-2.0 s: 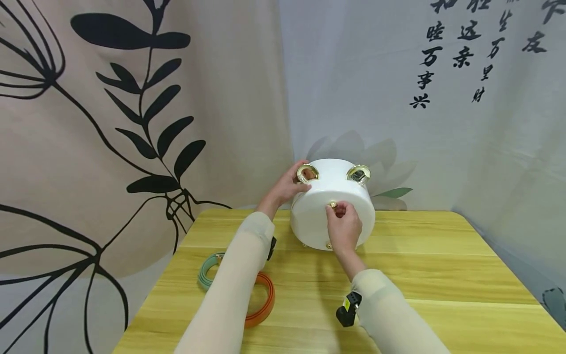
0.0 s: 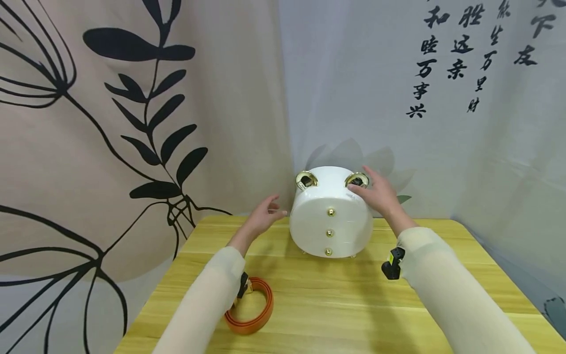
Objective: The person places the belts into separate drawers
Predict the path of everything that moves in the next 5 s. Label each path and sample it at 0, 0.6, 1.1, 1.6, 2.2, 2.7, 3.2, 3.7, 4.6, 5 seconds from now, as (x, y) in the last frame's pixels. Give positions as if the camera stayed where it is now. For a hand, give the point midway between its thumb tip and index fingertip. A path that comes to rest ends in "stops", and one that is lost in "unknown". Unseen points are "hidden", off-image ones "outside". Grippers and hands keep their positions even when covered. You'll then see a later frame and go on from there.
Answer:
left hand: (277, 202) (283, 217) (307, 238) (315, 241) (319, 238) (323, 235) stops

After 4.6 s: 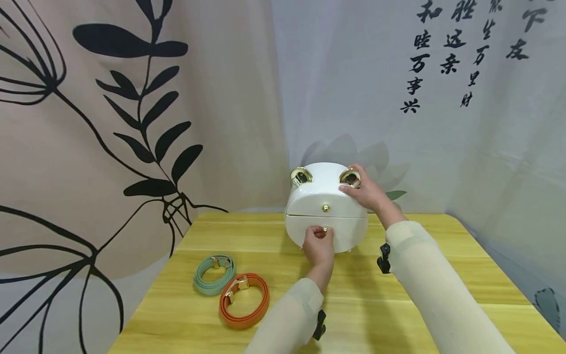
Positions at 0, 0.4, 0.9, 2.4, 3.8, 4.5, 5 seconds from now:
white middle drawer with gold knob: (325, 228) (325, 230) (326, 231) (327, 239) (326, 245) (326, 248) (326, 252)
left hand: (322, 229) (322, 231) (323, 232) (324, 246) (323, 254) (323, 259) (323, 264)

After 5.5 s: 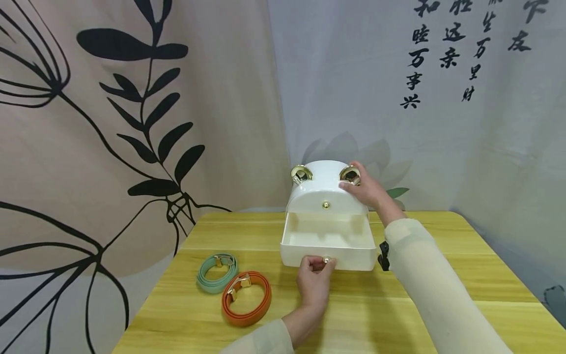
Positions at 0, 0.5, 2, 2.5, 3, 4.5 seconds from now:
left hand: (324, 260) (317, 259) (232, 238) (207, 245) (203, 259) (207, 281)

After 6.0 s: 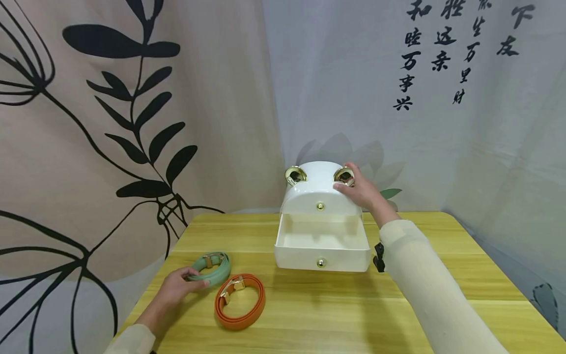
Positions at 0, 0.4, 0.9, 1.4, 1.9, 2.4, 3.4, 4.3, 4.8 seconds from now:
coiled green belt: (209, 270) (206, 263) (211, 248) (216, 236) (224, 219) (240, 212) (277, 216) (306, 226) (314, 232)
left hand: (200, 281) (197, 272) (202, 257) (205, 243) (212, 229) (228, 222) (261, 225) (289, 234) (298, 237)

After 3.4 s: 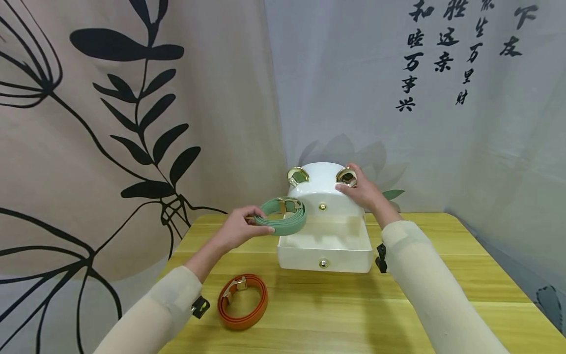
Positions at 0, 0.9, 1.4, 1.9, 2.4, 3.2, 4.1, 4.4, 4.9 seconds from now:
coiled green belt: (280, 216) (307, 227) (314, 232) (320, 234) stops
left hand: (264, 226) (292, 234) (301, 238) (308, 239) (310, 238) (313, 242) (309, 215) (307, 215) (304, 223)

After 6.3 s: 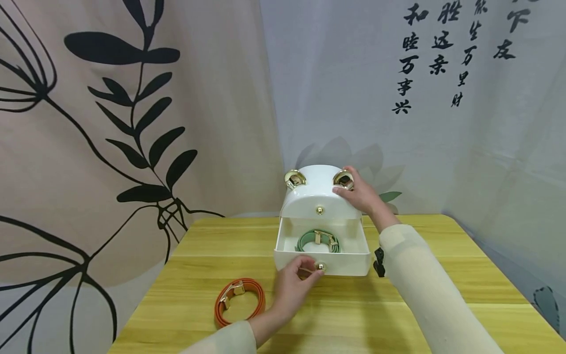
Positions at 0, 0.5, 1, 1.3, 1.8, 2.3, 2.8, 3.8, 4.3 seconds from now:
white middle drawer with gold knob: (321, 255) (322, 255) (322, 252) (322, 248) (321, 241) (322, 236) (321, 231) stops
left hand: (315, 267) (318, 269) (319, 265) (319, 259) (318, 250) (318, 241) (317, 234) (316, 231) (310, 237)

